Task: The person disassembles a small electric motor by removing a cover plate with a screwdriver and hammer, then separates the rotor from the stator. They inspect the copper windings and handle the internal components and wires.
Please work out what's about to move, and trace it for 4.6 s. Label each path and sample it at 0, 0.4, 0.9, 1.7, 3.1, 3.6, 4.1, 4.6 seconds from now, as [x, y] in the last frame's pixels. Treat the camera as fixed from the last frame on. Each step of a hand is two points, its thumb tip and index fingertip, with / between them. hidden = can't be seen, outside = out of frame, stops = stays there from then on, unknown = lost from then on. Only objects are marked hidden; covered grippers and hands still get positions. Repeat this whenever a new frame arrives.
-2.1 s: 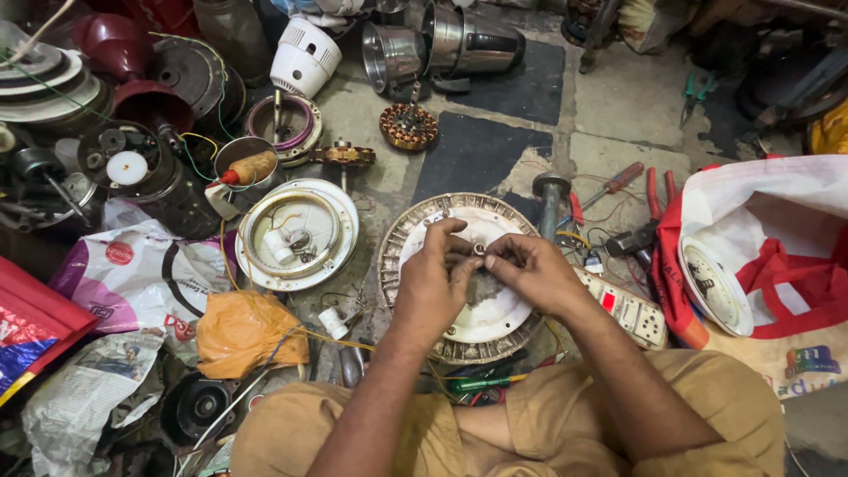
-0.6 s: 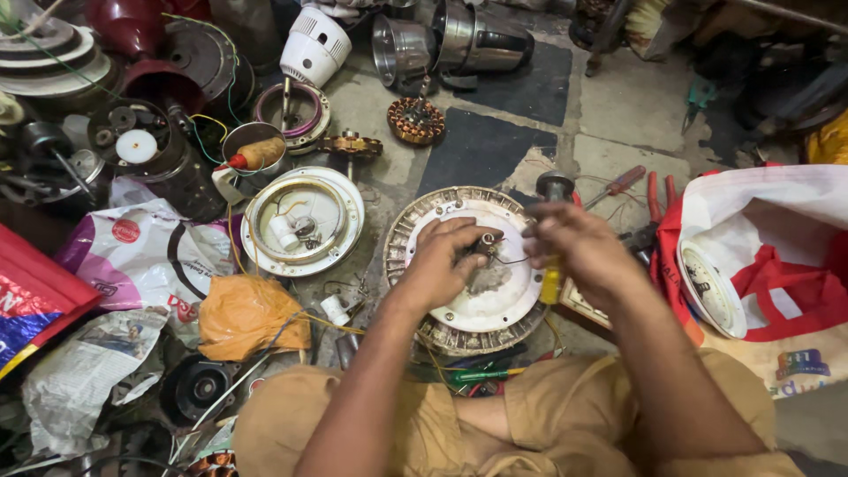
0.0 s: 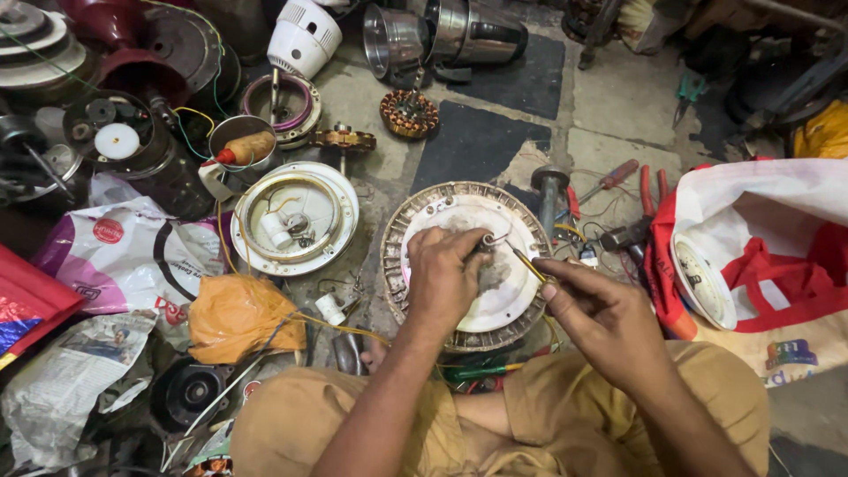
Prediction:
small yellow-handled screwdriver: [533, 268] [528, 265] [506, 244] [569, 213] [475, 240] [461, 248] stops
left hand: [487, 258]/[487, 232] [485, 255]/[482, 230] [489, 254]/[486, 227] [490, 253]/[487, 226] [449, 237]/[445, 232] [450, 230]/[452, 221] [449, 248]/[453, 235] [448, 220]/[444, 204]
right hand: [545, 293]/[536, 265] [526, 277]/[524, 253] [523, 258]/[516, 249] [562, 238]/[565, 207] [452, 263]/[450, 240] [447, 255]/[450, 245] [454, 256]/[459, 255] [476, 263]/[458, 246]

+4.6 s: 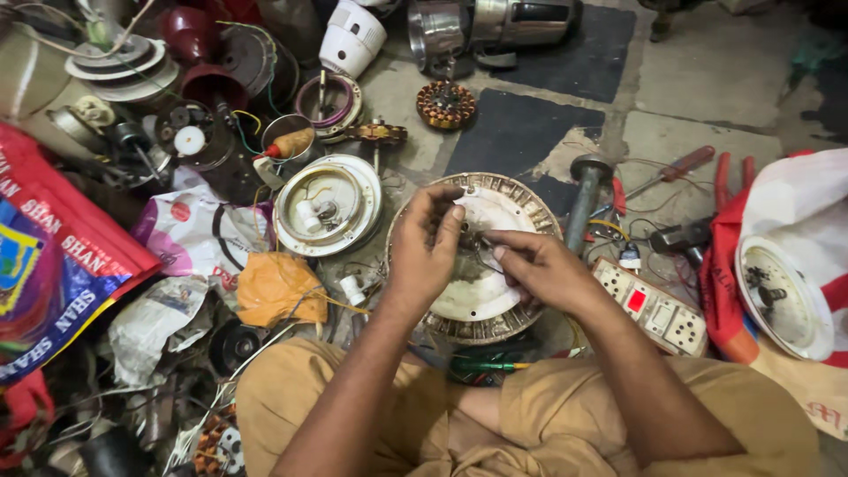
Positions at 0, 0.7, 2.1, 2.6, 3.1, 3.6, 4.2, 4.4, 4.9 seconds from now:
small yellow-handled screwdriver: [488, 242] hidden [572, 250] [555, 241] [528, 279] [544, 288] [554, 243] [560, 242] [540, 233]
left hand: [460, 211]/[457, 195] [455, 217]/[451, 214] [496, 258]/[503, 249] [511, 257]/[511, 241] [494, 239]/[487, 207] [474, 249]/[473, 230] [501, 249]/[509, 225] [506, 249]/[502, 232] [449, 223]/[461, 204]
right hand: [499, 256]/[485, 238] [478, 254]/[473, 240] [533, 252]/[537, 243] [530, 230]/[530, 229] [527, 216]/[525, 209] [516, 243]/[526, 242] [522, 244]/[518, 236] [521, 242]/[524, 233] [509, 246]/[508, 244]

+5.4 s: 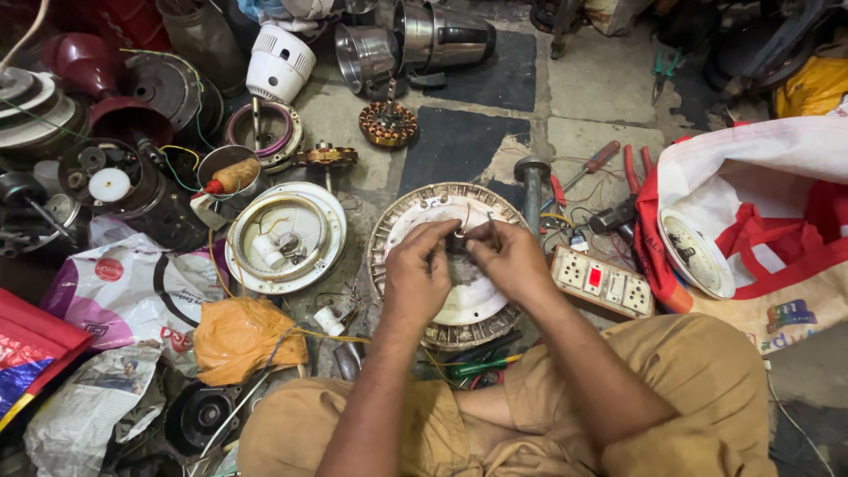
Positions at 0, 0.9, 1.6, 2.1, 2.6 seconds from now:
left hand: [437, 251]/[453, 219] [442, 252]/[457, 219] [443, 249]/[456, 221] [445, 248]/[457, 222] [454, 248]/[458, 221]

